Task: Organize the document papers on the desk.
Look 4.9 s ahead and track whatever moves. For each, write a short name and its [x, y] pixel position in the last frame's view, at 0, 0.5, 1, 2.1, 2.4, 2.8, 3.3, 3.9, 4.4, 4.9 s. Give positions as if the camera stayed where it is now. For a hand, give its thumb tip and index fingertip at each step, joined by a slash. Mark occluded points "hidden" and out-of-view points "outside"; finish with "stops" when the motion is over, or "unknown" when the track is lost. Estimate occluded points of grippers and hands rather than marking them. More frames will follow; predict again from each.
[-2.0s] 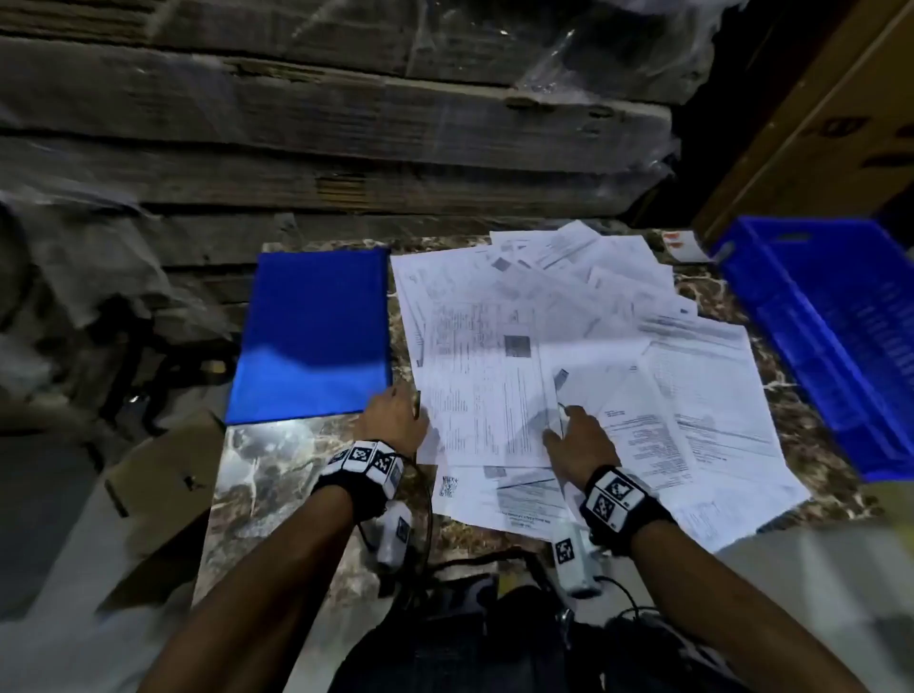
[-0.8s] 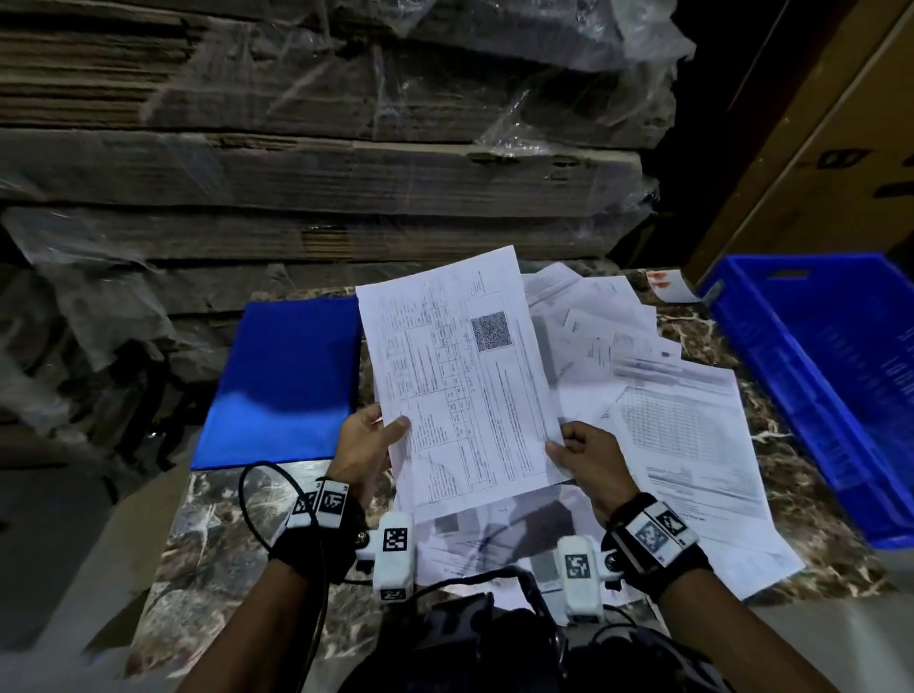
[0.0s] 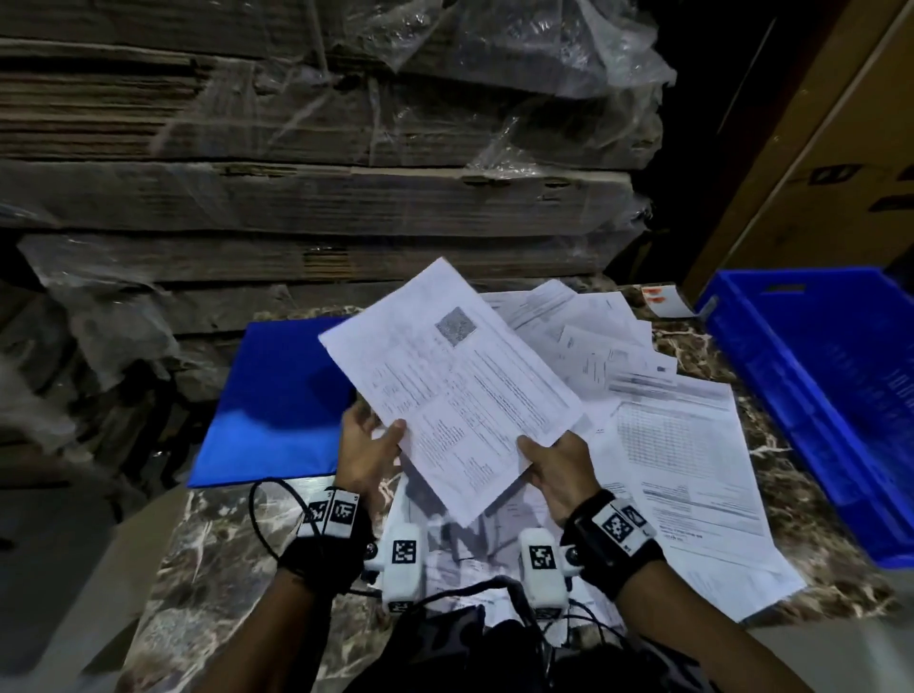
stack of printed documents: [451, 389] [477, 454] [437, 425] [424, 466] [423, 467] [431, 464] [432, 460] [420, 479] [410, 474] [385, 462]
invoice sheet with barcode: hidden hidden hidden [531, 385] [520, 390] [519, 387] [522, 387] [514, 419] [516, 429] [540, 376]
left hand: [400, 422]/[382, 402] [421, 399]/[419, 385] [381, 393]/[385, 404] [369, 492]/[369, 484] [368, 498]/[368, 489] [378, 498]/[375, 491] [379, 493]/[376, 483] [361, 495]/[363, 488] [351, 486]/[355, 479] [324, 482]/[326, 477]
right hand: [519, 440]/[517, 426] [522, 421]/[512, 417] [528, 423]/[533, 416] [539, 438]/[533, 435] [563, 402]/[579, 381] [555, 404]/[585, 375] [575, 404]/[590, 382] [586, 437]/[587, 431] [578, 465]/[584, 462] [607, 441]/[595, 438]

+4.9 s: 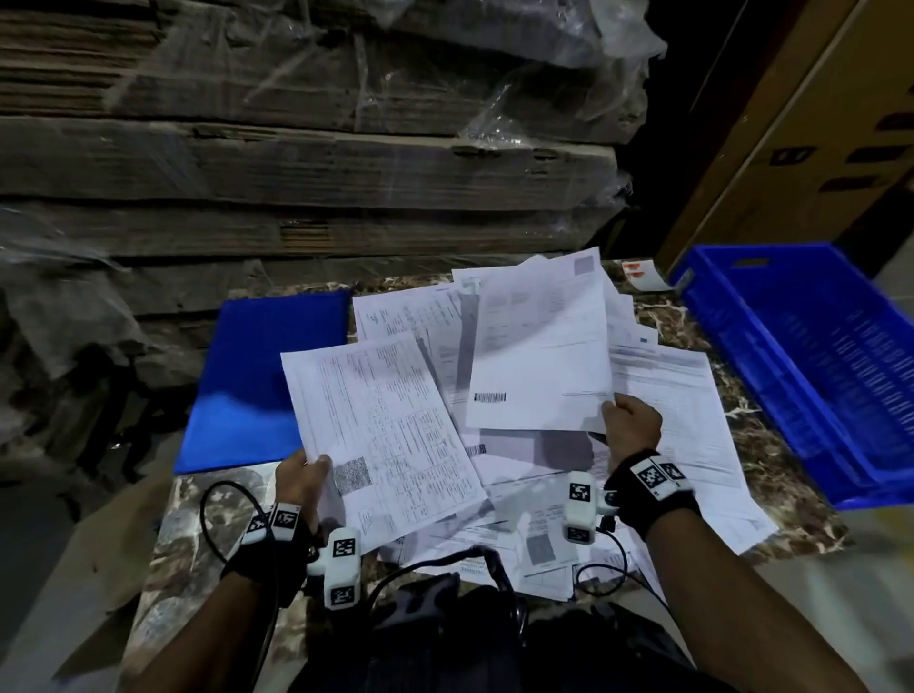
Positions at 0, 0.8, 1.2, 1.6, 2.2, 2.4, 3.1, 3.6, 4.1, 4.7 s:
stack of printed documents: [384, 439] [433, 462] [429, 459] [397, 434] [330, 436] [324, 440] [325, 447] [371, 464] [368, 467] [394, 400]
invoice sheet with barcode: [540, 347] [445, 446] [431, 456] [397, 434] [330, 436] [324, 440] [323, 440] hidden hidden hidden
invoice sheet with barcode: hidden [538, 395] [538, 395] [529, 394] [500, 398] [495, 398] [440, 377] [392, 464] [357, 469] hidden
left hand: [323, 461]/[324, 457] [375, 472]/[373, 464] [372, 480]/[372, 466] [347, 465]/[345, 456] [280, 489]/[284, 471] [275, 492]/[278, 473] [297, 469]/[304, 454] [305, 484]/[314, 473] [318, 496]/[318, 479] [339, 438]/[341, 414]
right hand: [602, 408]/[593, 405] [528, 485]/[534, 482] [508, 493]/[518, 495] [546, 442]/[558, 428] [557, 428]/[563, 429] [564, 426]/[562, 437] [525, 415]/[515, 402] [478, 468]/[485, 480] [440, 487]/[458, 493] [461, 423]/[478, 392]

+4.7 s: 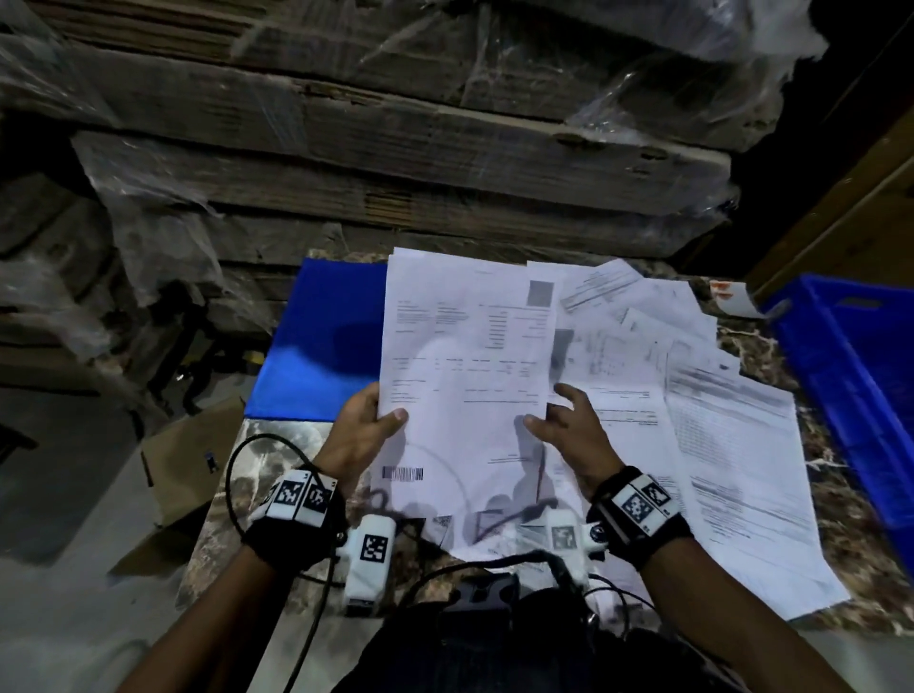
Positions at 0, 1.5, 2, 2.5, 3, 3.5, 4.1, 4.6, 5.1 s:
stack of printed documents: [464, 386] [497, 394] [348, 398] [334, 398] [351, 398] [370, 387] [496, 496] [726, 558] [773, 571]
left hand: [409, 414]/[412, 391] [446, 410]/[432, 409] [261, 468]/[256, 461] [214, 437]/[214, 422] [227, 433]/[230, 425] [246, 429]/[247, 424] [411, 486]/[427, 448] [669, 536]/[685, 507] [726, 593]/[744, 559]
right hand: [526, 421]/[547, 392] [580, 408]/[578, 413] [443, 419]/[439, 421] [388, 433]/[382, 430] [398, 452]/[390, 443] [402, 462]/[397, 463] [551, 556]/[545, 553] [849, 640]/[836, 623] outside/[913, 604]

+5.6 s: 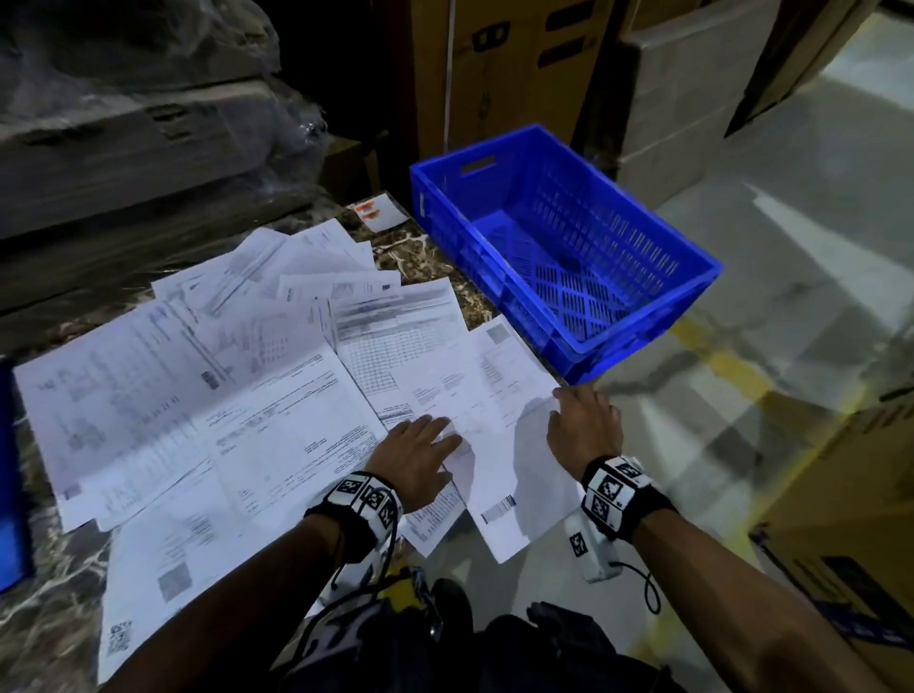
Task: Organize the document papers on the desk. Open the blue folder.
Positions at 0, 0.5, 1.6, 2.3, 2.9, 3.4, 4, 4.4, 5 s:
stack of printed documents: [493, 432] [105, 607] stops
blue zip folder: [11, 486] [11, 486] [22, 485] [60, 528] [55, 518] [75, 525] [26, 501] [6, 519] outside
left hand: [438, 495]/[448, 452] [284, 498]/[281, 480] outside outside outside outside outside outside outside
right hand: [559, 417]/[558, 395] [384, 458]/[382, 438] [66, 588]/[78, 577] outside outside outside outside outside outside

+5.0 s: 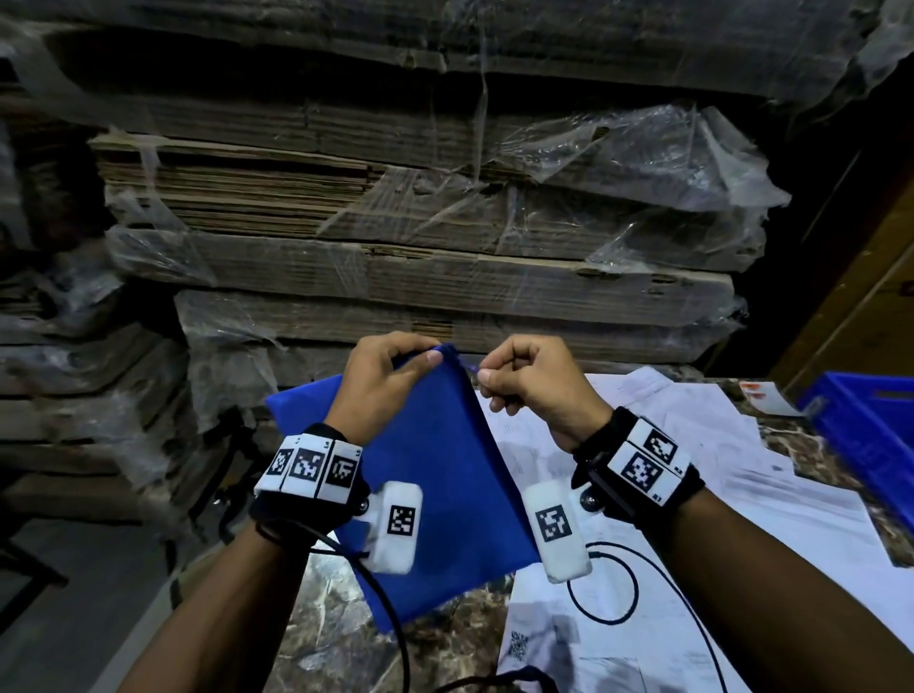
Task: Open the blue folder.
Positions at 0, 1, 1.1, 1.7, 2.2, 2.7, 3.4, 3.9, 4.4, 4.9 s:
blue zip folder: [421, 479] [392, 484] [390, 485] [396, 481] [404, 546] [382, 564] [360, 567] [356, 560] [358, 542] [385, 566]
left hand: [436, 354]/[445, 343] [302, 348]/[307, 341] [308, 349]/[315, 345] [334, 331]/[333, 328] [398, 528]/[389, 491] [373, 590]/[355, 567] [446, 589]/[412, 572] [417, 574]/[407, 584] [383, 566]/[390, 560] [410, 572]/[407, 540]
right hand: [484, 377]/[486, 374] [554, 545]/[559, 545] [559, 550]/[560, 549] [489, 522]/[479, 519] [474, 602]/[465, 601] [451, 635]/[457, 645] [515, 617]/[508, 582] [520, 633]/[509, 586] [427, 575]/[446, 614] [470, 597]/[467, 608]

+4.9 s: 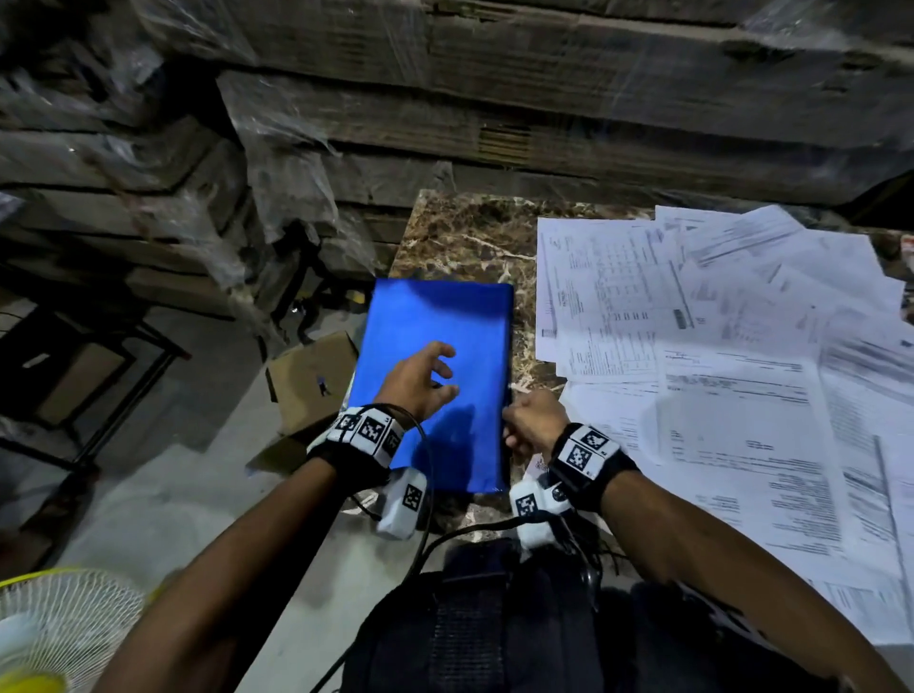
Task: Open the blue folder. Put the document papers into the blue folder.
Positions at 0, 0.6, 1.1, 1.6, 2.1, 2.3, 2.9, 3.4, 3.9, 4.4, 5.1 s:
stack of printed documents: outside outside outside outside outside outside outside outside outside outside [820, 408]
blue zip folder: [433, 380] [437, 362] [434, 363] [435, 363] [430, 372] stops
left hand: [452, 388]/[452, 359] [446, 409]/[443, 362] [437, 413]/[439, 363] [437, 415]/[440, 364] [449, 404]/[446, 371] [502, 391]/[504, 367] [780, 518]/[805, 473] [779, 532]/[797, 480] [866, 531]/[804, 484] [840, 454]/[838, 428] [680, 405]/[666, 381]
right hand: [508, 417]/[504, 425] [501, 456]/[502, 432] [497, 481]/[493, 435] [503, 481]/[503, 473] [537, 452]/[538, 460] [615, 459]/[611, 469] outside outside outside outside [857, 467]/[850, 444]

